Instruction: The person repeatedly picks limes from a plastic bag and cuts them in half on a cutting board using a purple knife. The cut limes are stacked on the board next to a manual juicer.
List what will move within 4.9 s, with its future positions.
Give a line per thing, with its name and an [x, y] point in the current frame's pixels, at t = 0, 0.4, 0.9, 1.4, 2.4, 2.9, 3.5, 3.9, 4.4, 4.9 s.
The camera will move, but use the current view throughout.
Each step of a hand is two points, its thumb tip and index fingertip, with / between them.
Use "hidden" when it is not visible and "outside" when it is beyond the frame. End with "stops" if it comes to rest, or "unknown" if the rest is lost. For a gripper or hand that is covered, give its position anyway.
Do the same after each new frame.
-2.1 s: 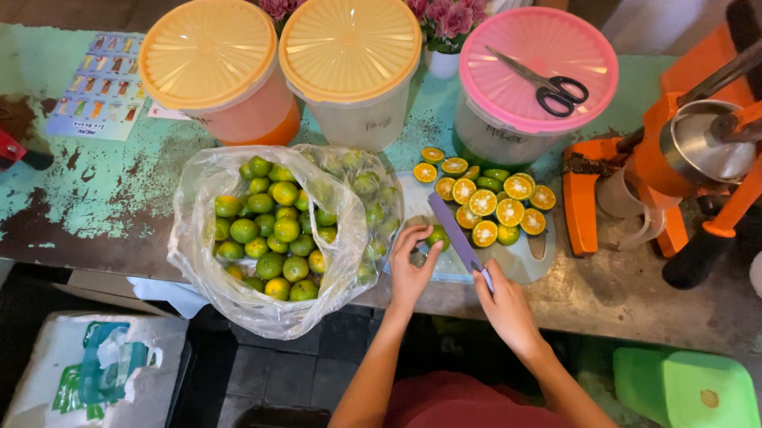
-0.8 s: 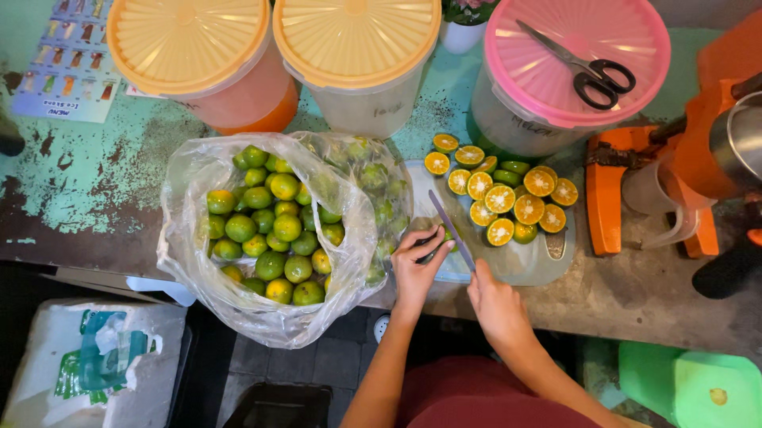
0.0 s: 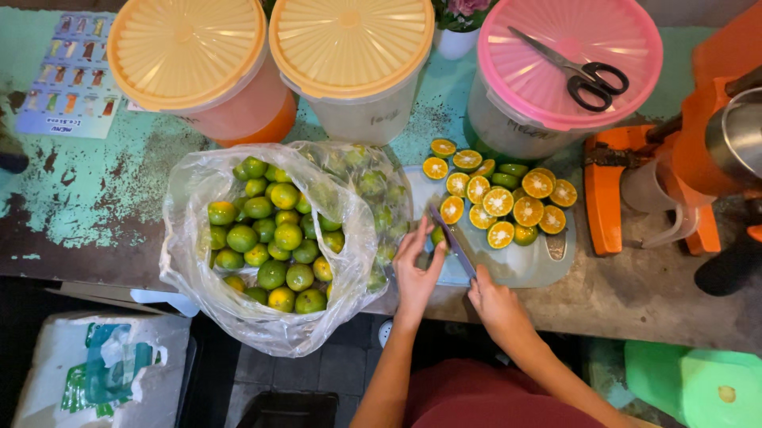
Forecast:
purple knife: [458, 250] [503, 247] [529, 247] [513, 240] [323, 265] [341, 264] [485, 235] [483, 245] [474, 241] [467, 230]
green lime: [439, 237] [450, 213] [451, 151] hidden hidden hidden hidden hidden hidden hidden
green lime: hidden hidden hidden hidden [305, 308] [301, 306] [455, 242] [463, 242] [457, 236] [457, 232]
left hand: [438, 244]/[425, 217] [465, 236]/[435, 198] [464, 160]/[438, 139] [379, 256]/[353, 217] [312, 320]/[293, 299] [317, 312]/[283, 299] [466, 254]/[450, 223] [464, 248]/[453, 227] [463, 242]/[451, 225] [461, 239]/[450, 224]
right hand: [471, 286]/[479, 278] [513, 289]/[511, 293] [535, 289]/[532, 294] [518, 279]/[517, 287] [348, 302]/[352, 280] [361, 307]/[362, 286] [503, 272]/[506, 278] [497, 282]/[509, 281] [496, 282]/[499, 276] [483, 265]/[487, 259]

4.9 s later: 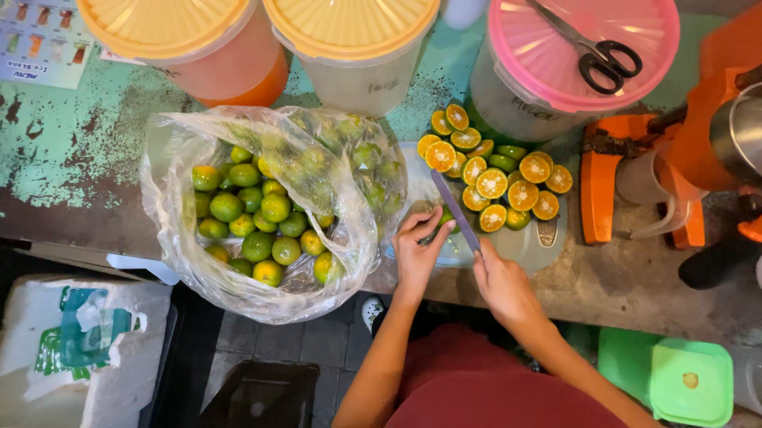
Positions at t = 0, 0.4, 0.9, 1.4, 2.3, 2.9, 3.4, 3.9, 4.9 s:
purple knife: [457, 215] [453, 220] [456, 234] [475, 236] [541, 237] [449, 214] [474, 220] [474, 233] [457, 225]
green lime: [448, 218] [445, 221] [446, 222] [437, 231] hidden hidden hidden hidden hidden
yellow-green lime: [327, 269] [327, 269] [327, 269] [327, 269] [327, 269] [320, 271] [321, 250] [446, 225] [444, 227]
left hand: [451, 224]/[440, 209] [448, 223]/[437, 208] [448, 229]/[433, 205] [449, 237]/[431, 198] [507, 155]/[475, 104] [325, 270]/[302, 273] [342, 271]/[304, 259] [453, 246]/[450, 219] [451, 238]/[442, 215]
right hand: [472, 253]/[477, 247] [467, 257]/[473, 243] [468, 273]/[476, 258] [490, 275]/[498, 276] [539, 281]/[535, 287] [459, 258]/[460, 258] [479, 261]/[479, 264] [486, 272]/[493, 276] [478, 268]/[484, 261]

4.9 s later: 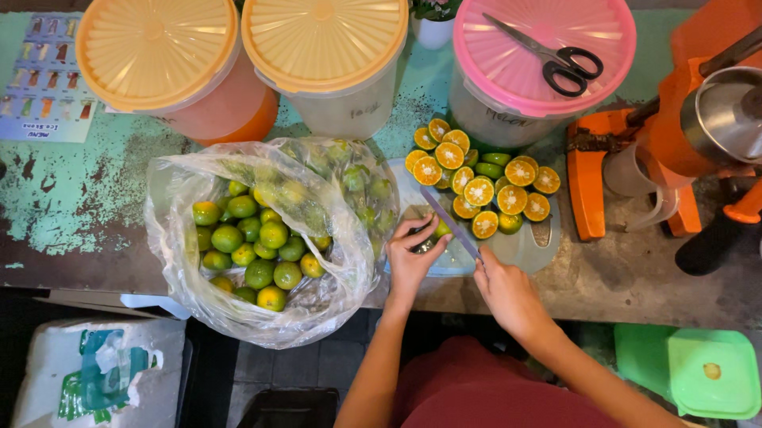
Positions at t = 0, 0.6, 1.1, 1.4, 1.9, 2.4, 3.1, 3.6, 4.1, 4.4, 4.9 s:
purple knife: [452, 226] [442, 213] [441, 215] [453, 240] [459, 238] [559, 232] [529, 228] [380, 200] [356, 142] [354, 159] [389, 149]
clear plastic bag of limes: [260, 241] [260, 241] [260, 241] [260, 241] [260, 241] [260, 241] [260, 241] [263, 237] [267, 238] [268, 235] [276, 226]
yellow-green lime: [441, 229] [438, 226] [439, 219] [442, 226] [431, 221] [458, 224] hidden hidden hidden hidden hidden
left hand: [447, 239]/[437, 218] [445, 237]/[437, 217] [441, 230]/[430, 212] [442, 232]/[431, 214] [428, 227]/[411, 200] [481, 228]/[460, 200] [408, 242]/[398, 225] [357, 255]/[346, 235] [334, 267]/[334, 242] [351, 260]/[355, 245] [341, 253]/[333, 231]
right hand: [477, 266]/[482, 259] [461, 251]/[464, 244] [456, 250]/[463, 245] [466, 268]/[472, 254] [478, 275]/[485, 272] [568, 281]/[561, 291] [536, 272]/[532, 276] [390, 253]/[398, 242] [362, 201]/[377, 172] [363, 210]/[373, 188] [392, 196]/[398, 178]

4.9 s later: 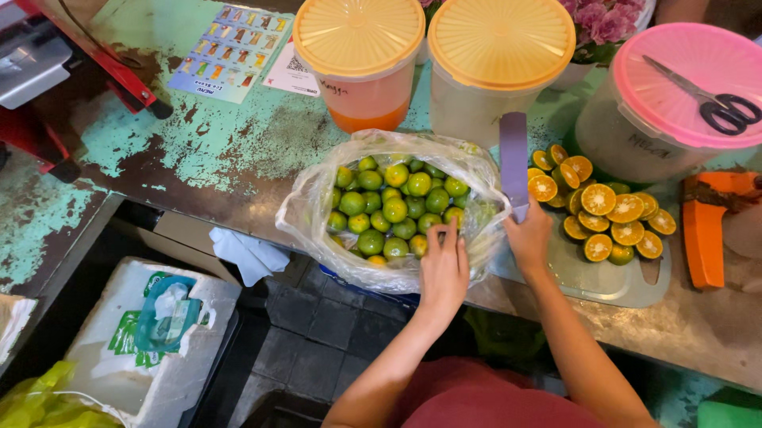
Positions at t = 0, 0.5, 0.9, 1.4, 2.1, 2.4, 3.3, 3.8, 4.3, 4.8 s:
purple knife: [514, 166] [513, 182] [516, 174] [507, 163] [515, 169] [604, 209] [574, 257] [561, 242] [543, 238] [534, 233]
green lime: hidden hidden [457, 211] [457, 211] [466, 211] [471, 224] [553, 251] stops
left hand: [463, 241]/[457, 221] [459, 265]/[459, 229] [486, 272]/[474, 235] [480, 262]/[473, 239] [469, 228]/[461, 197] [486, 242]/[461, 219] [562, 252]/[558, 233] [559, 253]/[551, 238] [552, 253]/[545, 239] [554, 262]/[547, 246]
right hand: [505, 210]/[514, 195] [485, 227]/[491, 225] [489, 218]/[498, 217] [488, 207]/[499, 207] [495, 212]/[507, 212] [590, 256]/[590, 252] [594, 301]/[599, 299] [577, 285]/[581, 283] [559, 282]/[565, 274] [554, 280]/[561, 272]

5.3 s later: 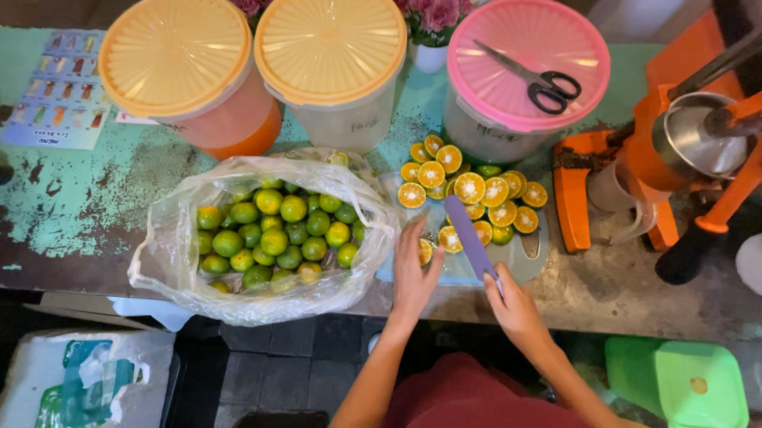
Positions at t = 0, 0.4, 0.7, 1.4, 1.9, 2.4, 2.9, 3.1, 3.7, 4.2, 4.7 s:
purple knife: [472, 241] [538, 250] [541, 254] [471, 241] [463, 244] [482, 241] [492, 244] [486, 245] [482, 248] [463, 255] [458, 254]
green lime: [425, 251] [456, 213] hidden hidden hidden hidden hidden hidden hidden hidden hidden
green lime: hidden hidden hidden hidden hidden [384, 251] [336, 252] [407, 234] [453, 259] [442, 253] [440, 252]
left hand: [440, 247]/[422, 221] [478, 229]/[459, 197] [499, 191]/[510, 144] [344, 224]/[344, 201] [348, 210]/[345, 200] [394, 268]/[367, 243] [361, 264]/[322, 243] [418, 251]/[395, 221] [461, 274]/[441, 251] [444, 257]/[432, 247] [443, 256]/[431, 250]
right hand: [486, 277]/[492, 277] [542, 290]/[538, 295] [546, 293]/[542, 299] [478, 279]/[482, 281] [475, 280]/[477, 286] [497, 279]/[493, 284] [504, 283]/[504, 290] [500, 286]/[501, 292] [495, 290]/[502, 293] [480, 292]/[488, 293] [478, 294]/[483, 291]

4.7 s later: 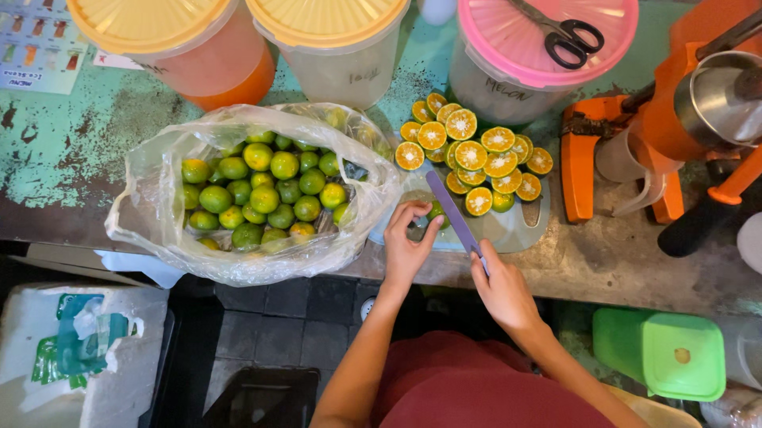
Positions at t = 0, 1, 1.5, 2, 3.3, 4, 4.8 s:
purple knife: [455, 218] [447, 208] [437, 203] [431, 197] [459, 217] [531, 217] [478, 212]
green lime: [437, 214] [435, 209] [435, 208] [436, 208] [424, 210] [468, 148] hidden
left hand: [440, 218]/[427, 212] [439, 215]/[429, 209] [436, 211]/[425, 209] [436, 212]/[425, 210] [416, 203]/[414, 182] [488, 163]/[478, 115] [454, 199]/[424, 156]
right hand: [473, 260]/[479, 257] [461, 249]/[465, 242] [453, 241]/[459, 235] [451, 238]/[459, 230] [479, 253]/[488, 253] [528, 259]/[523, 252] [481, 250]/[487, 255]

